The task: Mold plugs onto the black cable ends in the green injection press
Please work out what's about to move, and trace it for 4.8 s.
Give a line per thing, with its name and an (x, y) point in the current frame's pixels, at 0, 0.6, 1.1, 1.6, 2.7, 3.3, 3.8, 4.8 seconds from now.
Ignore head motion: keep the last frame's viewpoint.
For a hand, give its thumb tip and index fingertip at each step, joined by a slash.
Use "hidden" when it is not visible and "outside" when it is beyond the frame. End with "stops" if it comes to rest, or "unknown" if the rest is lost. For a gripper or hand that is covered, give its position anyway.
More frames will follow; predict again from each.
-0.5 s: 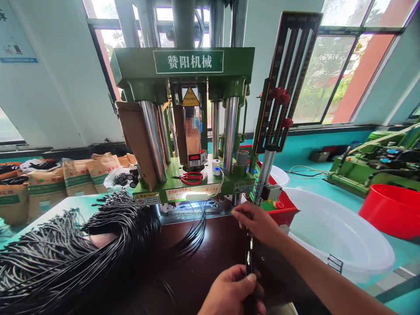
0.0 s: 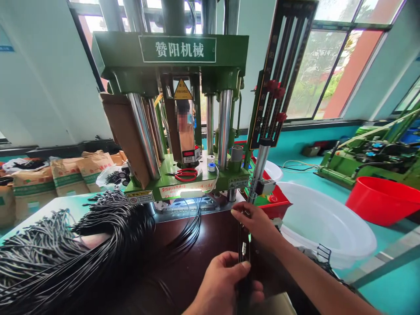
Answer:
bunch of black cables with metal connector ends: (244, 255) (238, 245) (236, 242) (235, 246) (229, 244) (220, 252) (218, 261) (235, 262)
long metal connector jig bar: (186, 207) (186, 207) (186, 207) (186, 207) (186, 207) (188, 208) (223, 221) (235, 225)
left hand: (247, 262)/(241, 261) (240, 249)/(242, 256) (232, 232)/(232, 239) (242, 248)/(232, 244) (240, 248)/(230, 254) (222, 243)/(220, 243) (222, 247)/(218, 249) (254, 255)/(252, 269)
right hand: (232, 211)/(233, 211) (229, 216)/(229, 209) (227, 219)/(224, 208) (224, 218)/(221, 204) (216, 219)/(214, 213) (206, 212)/(204, 218) (237, 233)/(229, 226) (250, 236)/(239, 229)

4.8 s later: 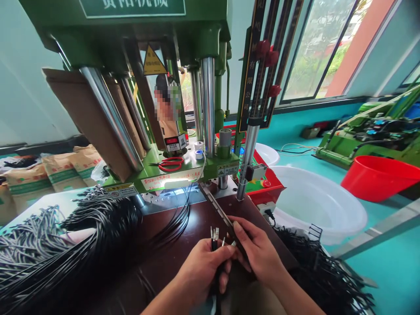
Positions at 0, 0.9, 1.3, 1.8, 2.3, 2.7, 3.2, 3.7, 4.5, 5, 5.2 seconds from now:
bunch of black cables with metal connector ends: (217, 254) (211, 248) (212, 249) (212, 250) (209, 250) (210, 251) (210, 252) (211, 263) (213, 265) (216, 267) (217, 265)
long metal connector jig bar: (222, 214) (222, 217) (223, 218) (221, 223) (224, 224) (223, 226) (222, 229) (226, 229) stops
left hand: (237, 246)/(235, 259) (228, 245)/(221, 244) (231, 243)/(223, 250) (232, 246)/(225, 252) (221, 238)/(217, 241) (226, 243)/(220, 244) (226, 244)/(220, 246) (209, 228)/(209, 230) (218, 233)/(217, 243) (203, 235)/(201, 231) (208, 231)/(205, 233)
right hand: (234, 226)/(225, 218) (236, 229)/(228, 221) (236, 229)/(228, 222) (232, 233)/(225, 225) (236, 231)/(229, 225) (235, 233)/(227, 227) (233, 236)/(224, 230) (238, 234)/(231, 226) (235, 237)/(226, 231) (242, 237)/(234, 229) (239, 239)/(231, 232)

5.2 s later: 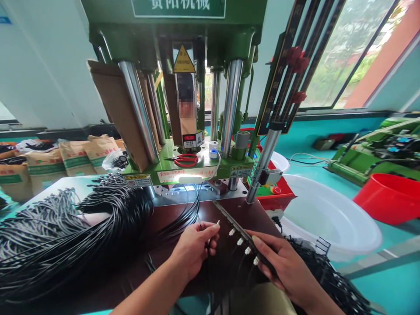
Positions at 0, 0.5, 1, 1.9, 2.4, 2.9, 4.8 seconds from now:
bunch of black cables with metal connector ends: (226, 261) (229, 264) (229, 266) (227, 264) (226, 267) (228, 255) (221, 243)
bunch of black cables with molded plugs: (187, 215) (187, 215) (187, 215) (187, 215) (187, 215) (185, 217) (184, 197)
long metal connector jig bar: (240, 230) (238, 233) (238, 234) (237, 236) (235, 238) (237, 229) (231, 228)
left hand: (219, 228)/(215, 230) (228, 228)/(221, 236) (228, 229)/(223, 235) (220, 225)/(216, 234) (219, 227)/(215, 236) (193, 196)/(190, 199) (190, 185)/(191, 186)
right hand: (251, 238)/(240, 232) (250, 239)/(239, 233) (248, 241)/(237, 234) (248, 242)/(238, 237) (244, 246)/(233, 240) (246, 241)/(241, 238) unknown

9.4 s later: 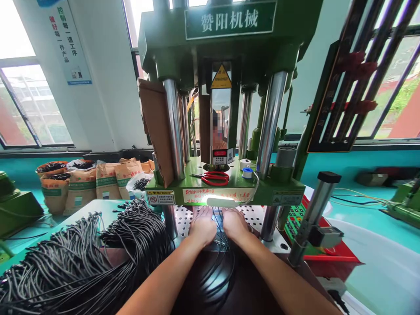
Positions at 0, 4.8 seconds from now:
bunch of black cables with metal connector ends: (222, 258) (234, 261)
left hand: (212, 220)/(211, 209) (239, 296)/(242, 272)
right hand: (225, 217)/(222, 215) (251, 272)/(261, 287)

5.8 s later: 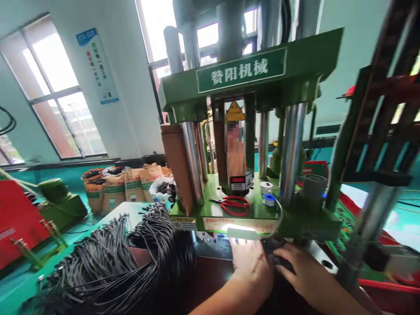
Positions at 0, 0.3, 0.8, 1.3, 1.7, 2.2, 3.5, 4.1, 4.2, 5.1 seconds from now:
bunch of black cables with metal connector ends: (270, 254) (272, 263) stops
left hand: (269, 251)/(261, 236) (267, 254)/(256, 239) (269, 258)/(257, 243) (268, 258)/(257, 247) (270, 260)/(257, 248) (270, 259)/(259, 249) (270, 259)/(259, 252) (270, 259)/(259, 255) (269, 259)/(260, 254) (268, 257)/(258, 251)
right hand: (280, 263)/(273, 254) (281, 271)/(272, 265) stops

